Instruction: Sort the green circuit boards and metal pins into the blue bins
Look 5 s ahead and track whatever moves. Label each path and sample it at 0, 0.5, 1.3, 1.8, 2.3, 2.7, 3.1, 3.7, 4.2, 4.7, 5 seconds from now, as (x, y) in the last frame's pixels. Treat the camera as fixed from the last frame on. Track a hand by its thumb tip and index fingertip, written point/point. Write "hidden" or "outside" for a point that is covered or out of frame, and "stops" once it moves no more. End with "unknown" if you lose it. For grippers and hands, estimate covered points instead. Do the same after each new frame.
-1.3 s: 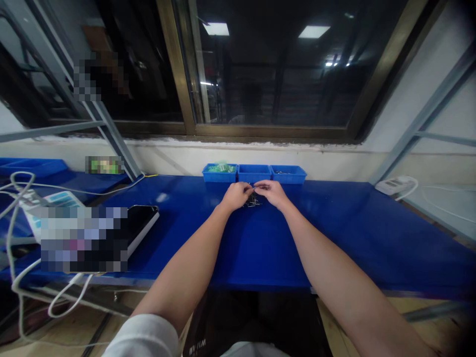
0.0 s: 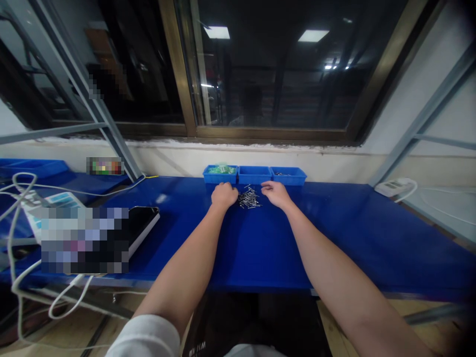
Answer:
small metal pin: hidden hidden (254, 191) (256, 189) (265, 196) hidden hidden hidden hidden hidden hidden
left hand: (234, 189)/(232, 190) (236, 205)/(233, 203) (250, 194)/(255, 190) (254, 191)/(255, 190) (241, 184)/(242, 183) (241, 185)/(241, 184) (241, 188)/(240, 185) (259, 212)/(253, 190) (259, 208)/(253, 191) (260, 196)/(256, 194) (256, 197)/(255, 200)
right hand: (263, 192)/(259, 186) (260, 197)/(258, 197) (256, 192)/(254, 193) (258, 187)/(257, 186) (266, 186)/(267, 189) (274, 183)/(278, 173) (267, 189)/(265, 184) (255, 197)/(255, 198) (257, 197)/(256, 201) (256, 187)/(253, 190) (255, 189)/(253, 191)

